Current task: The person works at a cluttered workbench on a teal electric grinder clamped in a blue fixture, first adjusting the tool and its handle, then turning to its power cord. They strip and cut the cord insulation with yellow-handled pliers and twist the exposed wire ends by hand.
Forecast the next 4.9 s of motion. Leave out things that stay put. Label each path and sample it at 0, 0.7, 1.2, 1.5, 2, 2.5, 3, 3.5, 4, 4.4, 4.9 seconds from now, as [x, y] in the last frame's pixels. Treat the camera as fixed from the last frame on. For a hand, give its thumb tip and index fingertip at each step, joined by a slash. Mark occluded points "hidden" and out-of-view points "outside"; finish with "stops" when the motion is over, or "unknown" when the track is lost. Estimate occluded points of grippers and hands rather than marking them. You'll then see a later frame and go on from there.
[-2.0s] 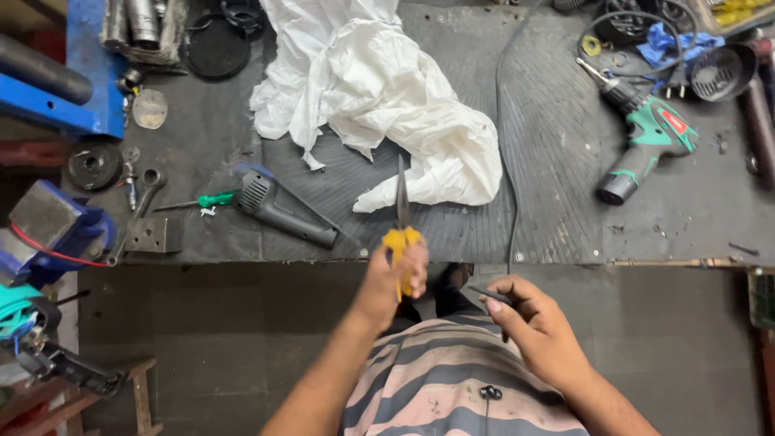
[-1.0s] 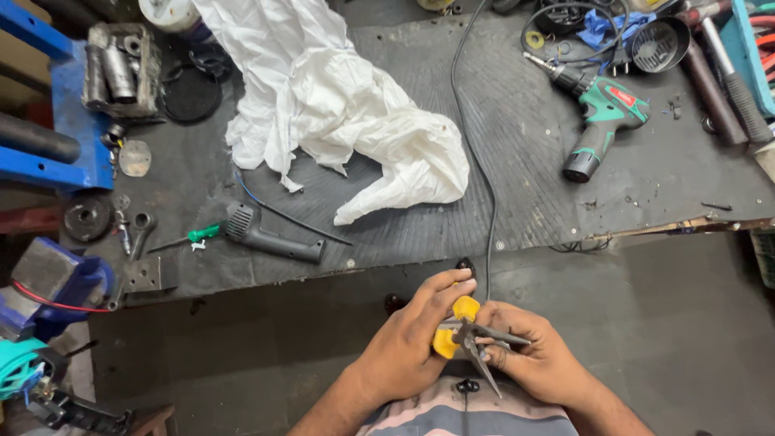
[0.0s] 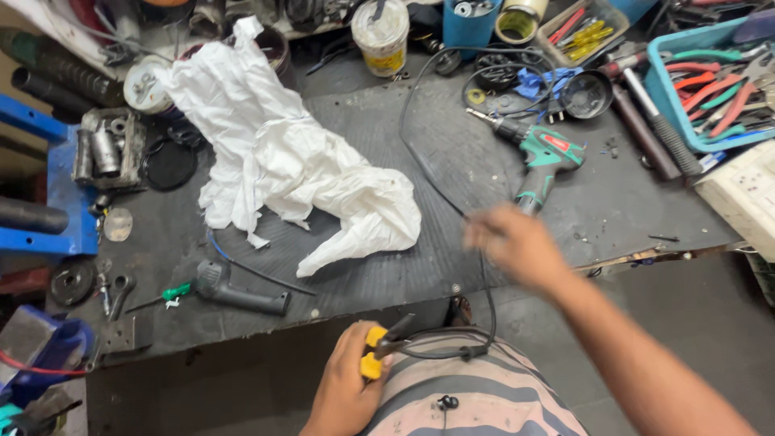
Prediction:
yellow-handled long-nose pliers: [378, 349] [396, 333] [374, 291] [382, 273] [377, 289] [381, 289] [413, 293] [435, 292] [445, 291] [440, 293] [433, 282]
black power cord with plug: [460, 212] [486, 195] [521, 175] [530, 152] [520, 154] [500, 158] [507, 190] [508, 178] [510, 182] [511, 185] [508, 169]
left hand: [388, 359]/[376, 328] [414, 331]/[399, 316] [401, 292]/[391, 277] [408, 283]/[402, 269] [397, 309]/[394, 280] [402, 310]/[402, 284] [429, 301]/[430, 279] [458, 296]/[454, 292] [468, 294]/[462, 300] [462, 294]/[458, 300] [451, 291]/[445, 281]
right hand: [473, 237]/[470, 224] [555, 48]/[559, 36] [772, 144]/outside [763, 163]/outside [745, 173]/outside [682, 232]/[692, 218] [601, 238]/[602, 225] [515, 302]/[502, 289] [509, 298]/[503, 287] [509, 301]/[503, 289] [533, 258]/[525, 248]

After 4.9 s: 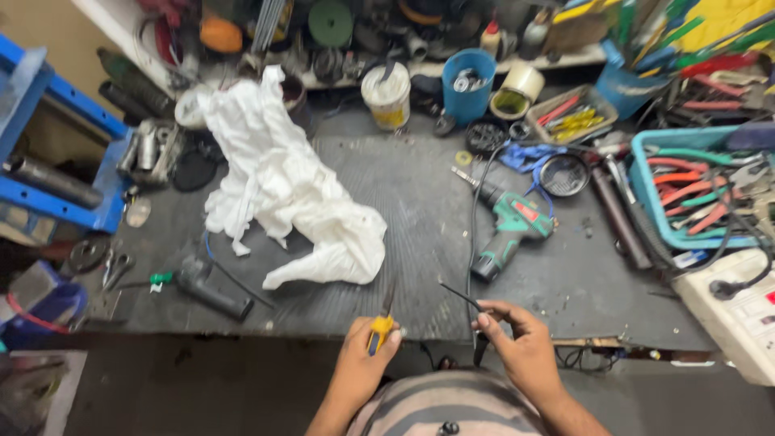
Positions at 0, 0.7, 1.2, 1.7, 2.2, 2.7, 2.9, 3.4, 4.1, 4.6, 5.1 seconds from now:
yellow-handled long-nose pliers: [383, 323] [422, 290] [442, 292] [442, 303] stops
black power cord with plug: [473, 230] [481, 207] stops
left hand: [397, 336]/[395, 325] [424, 318]/[409, 262] [434, 318]/[427, 266] [439, 312]/[425, 284] [440, 315]/[427, 287] stops

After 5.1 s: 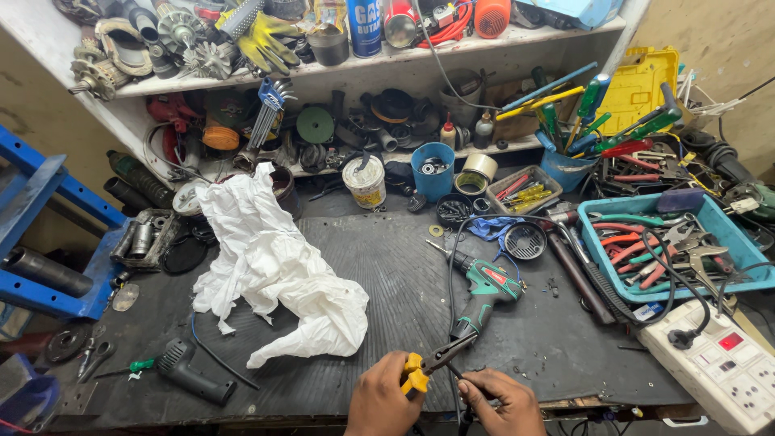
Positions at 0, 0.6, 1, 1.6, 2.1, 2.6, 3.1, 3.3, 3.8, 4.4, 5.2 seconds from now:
yellow-handled long-nose pliers: [424, 368] [422, 369] [375, 338] [373, 313] [373, 313] [373, 313] [373, 313] [373, 313] [377, 322] [333, 373] [353, 377]
black power cord with plug: [451, 279] [450, 279] [450, 281] [456, 283] [460, 269] [458, 291] [425, 289] [416, 291] [403, 301] [422, 291] [427, 298]
left hand: [423, 379]/[410, 362] [423, 379]/[409, 361] [402, 358]/[386, 334] [452, 400]/[459, 396] [416, 364]/[426, 359] [402, 364]/[410, 362] [379, 398]/[387, 392] [361, 368]/[367, 362] [374, 336]/[374, 301] [356, 402]/[363, 395] [341, 397]/[366, 348]
right hand: [464, 386]/[462, 378] [466, 386]/[464, 379] [468, 384]/[467, 378] [526, 356]/[533, 353] [686, 323]/[716, 333] [553, 304]/[564, 272] [413, 367]/[400, 356] [388, 378]/[380, 374] [404, 399]/[386, 385] [397, 400]/[384, 392] [376, 401]/[384, 402]

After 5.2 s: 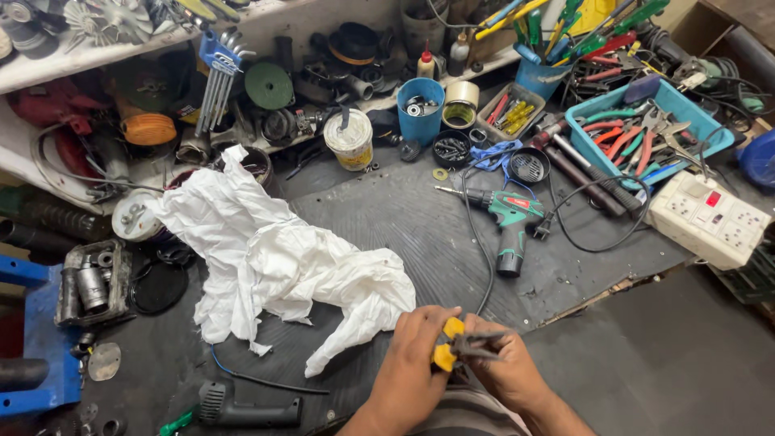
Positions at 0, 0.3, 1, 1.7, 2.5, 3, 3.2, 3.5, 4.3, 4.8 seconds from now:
yellow-handled long-nose pliers: [453, 344] [457, 362] [452, 369] [447, 387] [306, 352] [421, 381] [423, 379] [438, 383] [451, 413] [459, 385]
black power cord with plug: [480, 242] [479, 243] [481, 242] [480, 241] [566, 227] [466, 245] [467, 245] [470, 240] [478, 243] [483, 237]
left hand: [441, 367]/[455, 312] [442, 368]/[453, 314] [429, 367]/[450, 331] [429, 389]/[437, 357] [313, 369]/[313, 330] [441, 364]/[440, 335] [441, 359]/[435, 334] [449, 364]/[440, 341] [469, 391]/[454, 375] [477, 368]/[476, 334]
right hand: [469, 357]/[473, 354] [465, 368]/[475, 368] [460, 374]/[468, 373] [465, 387]/[463, 385] [533, 397]/[519, 391] [461, 358]/[449, 355] [457, 356]/[444, 350] [458, 353]/[449, 345] [479, 348]/[474, 345] [479, 353]/[471, 352]

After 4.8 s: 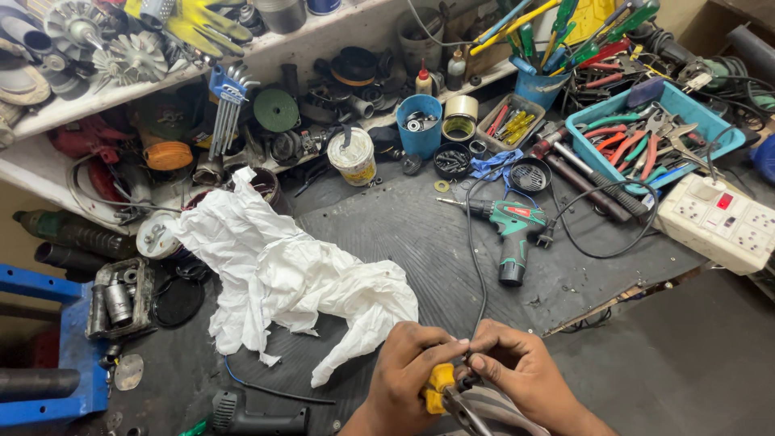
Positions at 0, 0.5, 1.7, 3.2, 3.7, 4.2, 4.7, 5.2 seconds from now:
yellow-handled long-nose pliers: [446, 392] [448, 387] [408, 337] [427, 306] [410, 364] [396, 329] [406, 326] [418, 319]
black power cord with plug: [472, 248] [472, 246] [468, 241] [457, 235] [460, 288] [445, 260] stops
left hand: [466, 376]/[462, 343] [464, 369]/[458, 347] [399, 364]/[383, 294] [441, 309]/[425, 311] [429, 357]/[415, 335] [394, 350]/[369, 301] [405, 349]/[378, 304] [431, 327]/[415, 318]
right hand: [473, 363]/[467, 361] [468, 356]/[462, 353] [472, 321]/[462, 314] [438, 233]/[425, 237] [499, 199]/[480, 205] [456, 288]/[434, 290] [459, 286]/[437, 287] [429, 252]/[413, 259]

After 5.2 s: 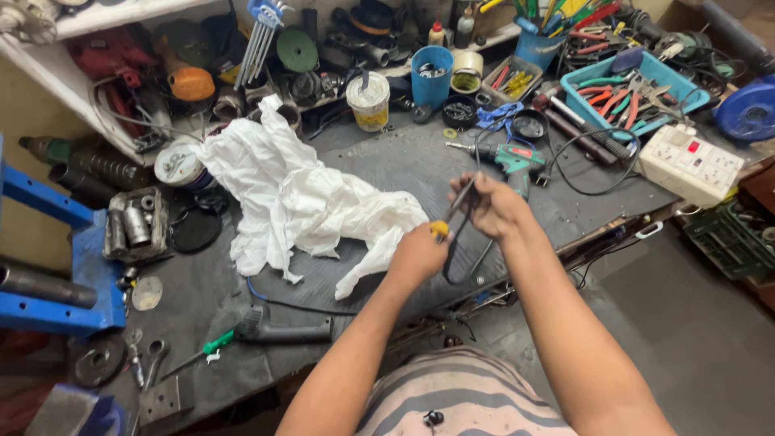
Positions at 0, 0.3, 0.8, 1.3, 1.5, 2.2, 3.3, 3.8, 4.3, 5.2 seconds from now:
yellow-handled long-nose pliers: [442, 226] [437, 229] [434, 278] [381, 259] [435, 235] [463, 214] [393, 198] [399, 198] [435, 202] [420, 209]
black power cord with plug: [478, 157] [477, 159] [476, 154] [479, 164] [484, 165] [494, 154] [488, 161] [486, 168] [484, 164] [486, 162]
left hand: [455, 231]/[437, 228] [455, 229]/[436, 232] [451, 282]/[433, 276] [409, 258]/[402, 258] [456, 239]/[453, 232] [484, 211]/[477, 208] [413, 188]/[415, 196] [417, 191]/[414, 195] [447, 222]/[427, 184] [451, 211]/[443, 210]
right hand: [463, 151]/[448, 157] [441, 152]/[435, 144] [462, 151]/[463, 136] [481, 187]/[470, 188] [473, 222]/[471, 213] [497, 205]/[499, 193] [476, 244]/[473, 232] [437, 239]/[429, 235] [460, 222]/[458, 237] [463, 238]/[461, 244]

